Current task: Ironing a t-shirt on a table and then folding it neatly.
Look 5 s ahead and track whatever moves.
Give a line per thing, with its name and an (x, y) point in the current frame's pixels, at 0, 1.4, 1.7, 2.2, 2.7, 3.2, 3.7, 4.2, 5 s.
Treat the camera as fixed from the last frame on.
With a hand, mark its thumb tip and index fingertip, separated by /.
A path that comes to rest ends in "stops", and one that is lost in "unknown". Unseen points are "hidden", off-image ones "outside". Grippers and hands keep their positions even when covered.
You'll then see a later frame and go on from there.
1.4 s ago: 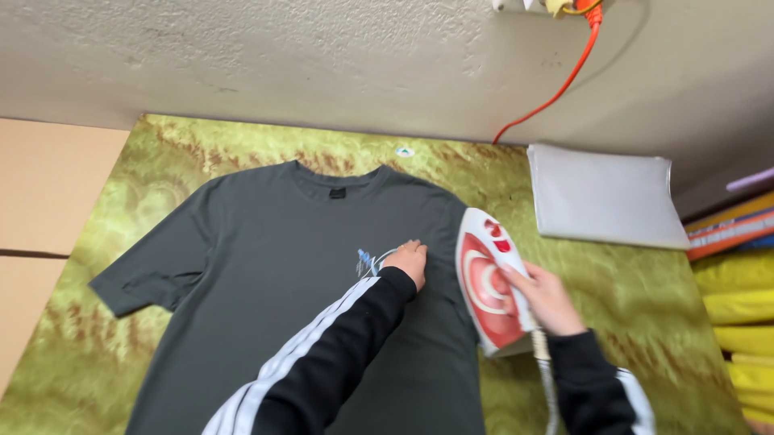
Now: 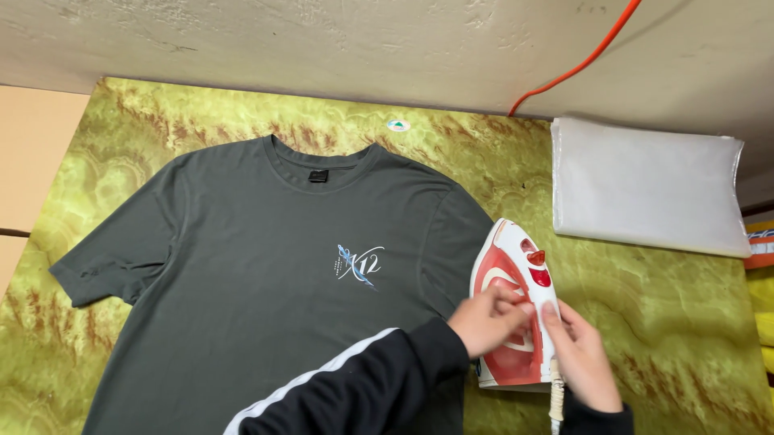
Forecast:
red and white steam iron: (514, 308) outside outside outside stops
dark gray printed t-shirt: (290, 308) (290, 308) (290, 308) (290, 308) (300, 340) (281, 341) (287, 296) (289, 298) (264, 325)
left hand: (526, 311)/(517, 305) outside outside (159, 393)/(133, 374) (148, 358)/(155, 358) (112, 293)/(127, 286) (164, 245)/(131, 233) (226, 280)/(212, 245) (131, 384)/(102, 352)
right hand: (546, 312)/(543, 303) outside outside outside (471, 407)/(480, 405) (500, 337)/(500, 332) (459, 273)/(473, 261) (404, 290)/(417, 261) (464, 418)/(491, 392)

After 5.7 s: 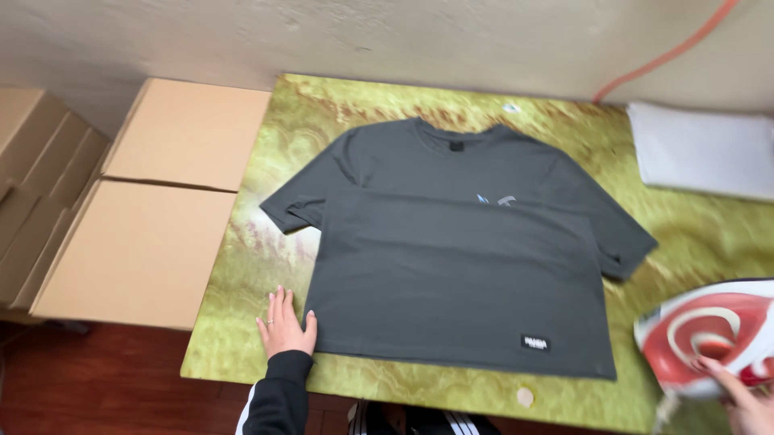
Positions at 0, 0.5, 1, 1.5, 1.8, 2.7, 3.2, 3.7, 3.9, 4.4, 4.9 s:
red and white steam iron: (716, 338) (400, 235) (404, 230) (587, 272) (579, 276) (447, 248) (322, 235) (303, 246) (309, 294) (482, 316) (632, 352)
left hand: (310, 317)/(288, 293) (326, 255)/(312, 229) (332, 246)/(331, 218) (335, 246)/(326, 221) (510, 263)/(507, 239) (467, 261)/(463, 254) (335, 250)/(337, 240) (281, 277)/(269, 261) (284, 283)/(284, 266) (328, 293)/(315, 263) (347, 287)/(338, 261)
right hand: (711, 368)/(711, 353) (410, 227)/(408, 228) (407, 223)/(419, 214) (602, 265)/(599, 268) (581, 264)/(590, 267) (599, 281)/(581, 290) (537, 251)/(550, 252) (303, 253)/(313, 228) (308, 311)/(331, 289) (486, 328)/(495, 319) (644, 362)/(633, 365)

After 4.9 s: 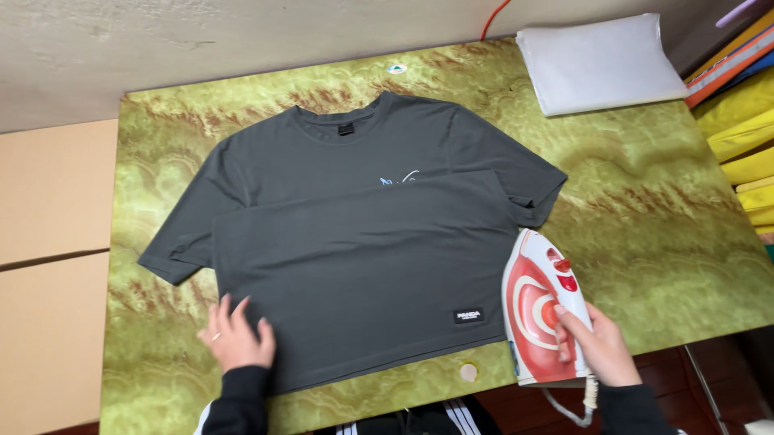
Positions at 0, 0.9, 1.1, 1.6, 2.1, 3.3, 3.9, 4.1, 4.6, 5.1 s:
red and white steam iron: (547, 311) (457, 322) (341, 364) outside (397, 357) (707, 248) (684, 262) stops
dark gray printed t-shirt: (363, 236) (363, 236) (363, 236) (363, 236) (363, 236) (363, 217) (360, 255) (346, 269) (286, 293) (286, 316)
left hand: (263, 324)/(244, 301) (502, 338)/(498, 325) (390, 368)/(395, 346) (201, 416)/(216, 390) (439, 411)/(436, 368) (472, 287)/(487, 264) (353, 351)/(360, 348) (279, 385)/(284, 383) (324, 335)/(339, 324) (374, 390)/(366, 378)
right hand: (563, 312)/(555, 316) (548, 303)/(526, 299) (536, 295)/(522, 297) (548, 287)/(541, 296) (480, 333)/(447, 331) (658, 294)/(682, 272) (566, 260)/(570, 253) (518, 227)/(539, 210) (406, 295)/(396, 272) (302, 262)/(280, 253)

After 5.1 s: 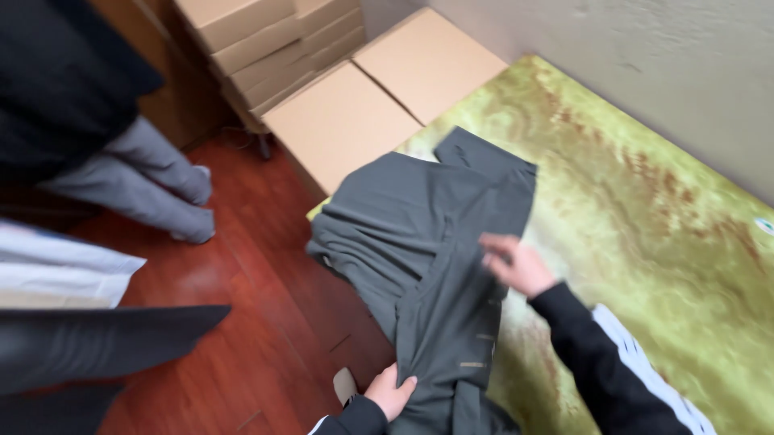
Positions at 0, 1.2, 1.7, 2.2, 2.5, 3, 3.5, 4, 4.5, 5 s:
dark gray printed t-shirt: (435, 272) outside outside (632, 327) (613, 289) (567, 304) (580, 303) (580, 303) (562, 285) (544, 315)
left hand: (411, 380)/(412, 367) (218, 317)/(229, 311) (271, 193)/(286, 202) outside (580, 98)/(576, 93) (545, 150)/(523, 149) (583, 226)/(593, 209) (471, 152)/(455, 142) (436, 136)/(428, 138) (434, 203)/(417, 208)
right hand: (490, 262)/(485, 240) outside unknown

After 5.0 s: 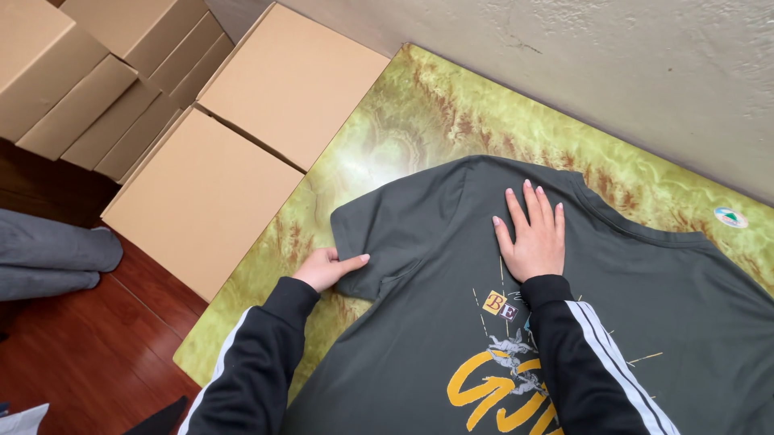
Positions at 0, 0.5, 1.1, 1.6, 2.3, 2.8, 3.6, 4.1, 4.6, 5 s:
dark gray printed t-shirt: (532, 350) (535, 347) (513, 360) (513, 360) (513, 360) (513, 360) (513, 360) (513, 360) (504, 368) (527, 381)
left hand: (367, 260)/(354, 264) (345, 199)/(319, 195) (331, 194)/(318, 183) (392, 208)/(380, 178) (524, 218)/(534, 186) (490, 330)/(492, 287) (351, 401)/(352, 358) (463, 430)/(465, 387) (708, 361)/(744, 346) (736, 377)/(753, 352)
right hand: (495, 219)/(508, 191) (496, 220)/(509, 192) (496, 219)/(508, 192) (493, 222)/(505, 192) (637, 285)/(655, 253) (545, 373)/(570, 341) outside outside outside outside

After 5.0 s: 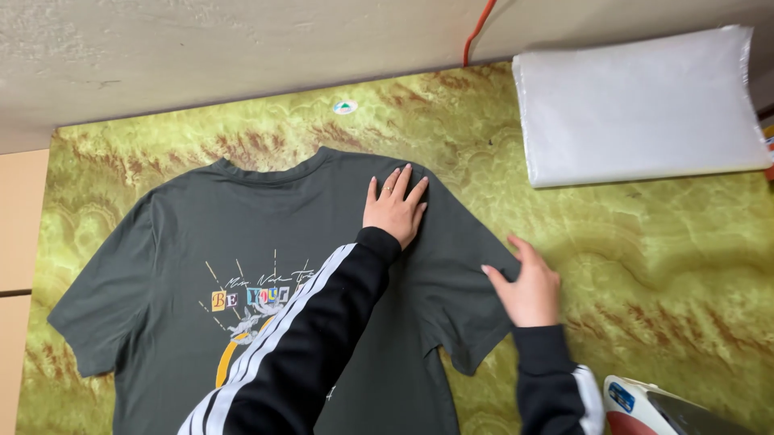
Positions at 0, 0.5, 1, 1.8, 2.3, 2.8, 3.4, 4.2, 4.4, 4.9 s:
red and white steam iron: (671, 413) (671, 413) (671, 413) (671, 413) (671, 413) outside (391, 433) (71, 341) (124, 280) (173, 234)
dark gray printed t-shirt: (276, 326) (277, 346) stops
left hand: (424, 206)/(426, 179) (429, 213)/(427, 181) (440, 233)/(442, 193) outside/(175, 413) outside/(199, 418) outside/(197, 404) (123, 368)/(95, 348) (141, 302)/(114, 282) (134, 305)/(105, 284) (179, 232)/(196, 225)
right hand: (486, 271)/(509, 243) (521, 266)/(540, 250) (479, 349)/(503, 311) outside outside outside outside/(443, 434) (67, 333)/(90, 311) (120, 267)/(140, 260) (185, 185)/(212, 187)

